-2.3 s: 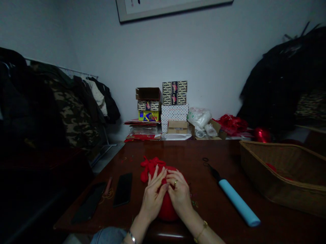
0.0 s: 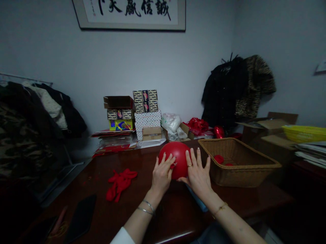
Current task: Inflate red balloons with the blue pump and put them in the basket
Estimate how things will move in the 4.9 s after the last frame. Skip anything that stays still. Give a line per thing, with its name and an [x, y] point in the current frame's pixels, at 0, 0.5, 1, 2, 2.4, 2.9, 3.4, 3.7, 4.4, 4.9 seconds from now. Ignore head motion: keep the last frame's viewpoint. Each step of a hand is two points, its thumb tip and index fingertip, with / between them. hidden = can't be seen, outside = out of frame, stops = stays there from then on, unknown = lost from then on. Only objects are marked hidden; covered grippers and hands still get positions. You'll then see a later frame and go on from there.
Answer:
large inflated red balloon: [176, 161] [184, 155] [194, 146] [218, 145] [230, 153] [239, 157] stops
left hand: [171, 166]/[176, 158] [184, 160]/[189, 152] [196, 151]/[202, 144] [230, 147]/[234, 140] [215, 151]/[213, 140] [177, 165]/[175, 153] [147, 184]/[145, 172] [138, 190]/[137, 178] [129, 178]/[125, 175] [126, 176]/[127, 177]
right hand: [179, 176]/[187, 151] [190, 168]/[201, 147] unknown

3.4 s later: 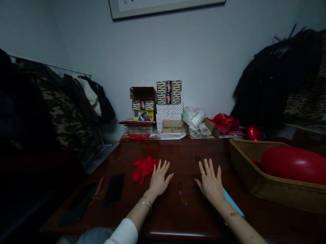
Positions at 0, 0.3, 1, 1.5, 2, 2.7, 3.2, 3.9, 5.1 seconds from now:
small red balloon: hidden hidden hidden [148, 169] [169, 172] [168, 173] [163, 170] [163, 165] [163, 169]
blue hand pump: [227, 198] [227, 198] [227, 198] [227, 198] [227, 198] [223, 194] [219, 189] [196, 189] [192, 191]
left hand: [172, 175]/[170, 163] [162, 178]/[160, 167] [152, 165]/[148, 162] [149, 163]/[150, 164] [166, 180]/[170, 176] [165, 178]/[165, 178] [162, 169]/[161, 167] [165, 163]/[165, 162] [165, 168]/[170, 166]
right hand: [197, 176]/[200, 163] [194, 182]/[196, 168] [195, 180]/[198, 168] [199, 179]/[203, 168] [202, 179]/[206, 168] [211, 186]/[214, 173] [213, 188]/[210, 174] [196, 192]/[188, 174] [190, 195]/[185, 175]

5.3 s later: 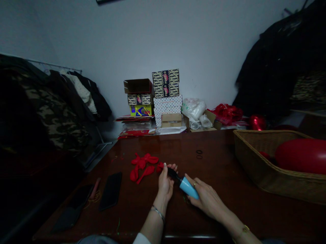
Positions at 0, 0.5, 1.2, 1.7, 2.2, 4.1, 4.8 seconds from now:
small red balloon: [160, 167] [158, 169] [156, 163] [151, 159] [139, 158] hidden [140, 149]
blue hand pump: [194, 191] [192, 192] [185, 192] [181, 189] [181, 190] [175, 180] [183, 188]
left hand: [165, 165]/[169, 166] [164, 166]/[168, 166] [160, 161]/[163, 166] [155, 159]/[159, 164] [145, 154]/[147, 157] unknown
right hand: [191, 196]/[186, 173] [191, 198]/[184, 175] [187, 202]/[183, 177] [185, 197]/[180, 177] [188, 201]/[180, 181] [185, 193]/[182, 175] [189, 196]/[181, 178]

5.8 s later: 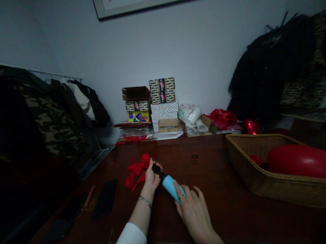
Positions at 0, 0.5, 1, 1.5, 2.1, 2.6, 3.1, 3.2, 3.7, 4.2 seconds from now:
small red balloon: [146, 159] [139, 156] [138, 155] [147, 161] [139, 153] [145, 159] [148, 160] [146, 161] [132, 155] [146, 162]
left hand: [152, 159]/[154, 163] [147, 155]/[148, 160] [147, 156]/[148, 160] [157, 162]/[159, 168] [147, 156]/[149, 160] [153, 158]/[155, 162] [157, 162]/[159, 166] [154, 161]/[156, 165] [141, 155]/[143, 158] [154, 163]/[156, 167]

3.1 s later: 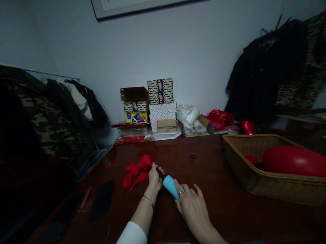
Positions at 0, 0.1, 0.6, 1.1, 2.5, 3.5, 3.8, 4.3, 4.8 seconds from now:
small red balloon: [146, 161] [143, 161] [129, 155] [143, 163] [143, 163] [131, 158] [136, 163] [144, 166] [132, 157]
left hand: [154, 162]/[156, 167] [152, 161]/[153, 166] [139, 155]/[140, 158] [151, 164]/[154, 168] [151, 164]/[154, 168] [140, 159]/[142, 161] [145, 164]/[147, 167] [153, 167]/[155, 171] [142, 157]/[144, 160]

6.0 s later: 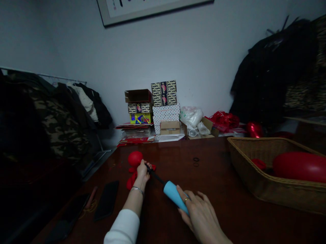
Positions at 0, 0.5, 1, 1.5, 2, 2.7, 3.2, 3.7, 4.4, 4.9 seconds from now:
small red balloon: [135, 159] [143, 163] [146, 163] [137, 159] [148, 164] [146, 162] [145, 166] [134, 162] [146, 165] [134, 161]
left hand: [145, 159]/[146, 162] [153, 164]/[155, 168] [156, 164]/[158, 169] [146, 160]/[147, 163] [157, 167]/[159, 171] [156, 167]/[159, 168] [152, 166]/[154, 171] [142, 161]/[145, 164] [155, 167]/[158, 171] [142, 160]/[145, 163]

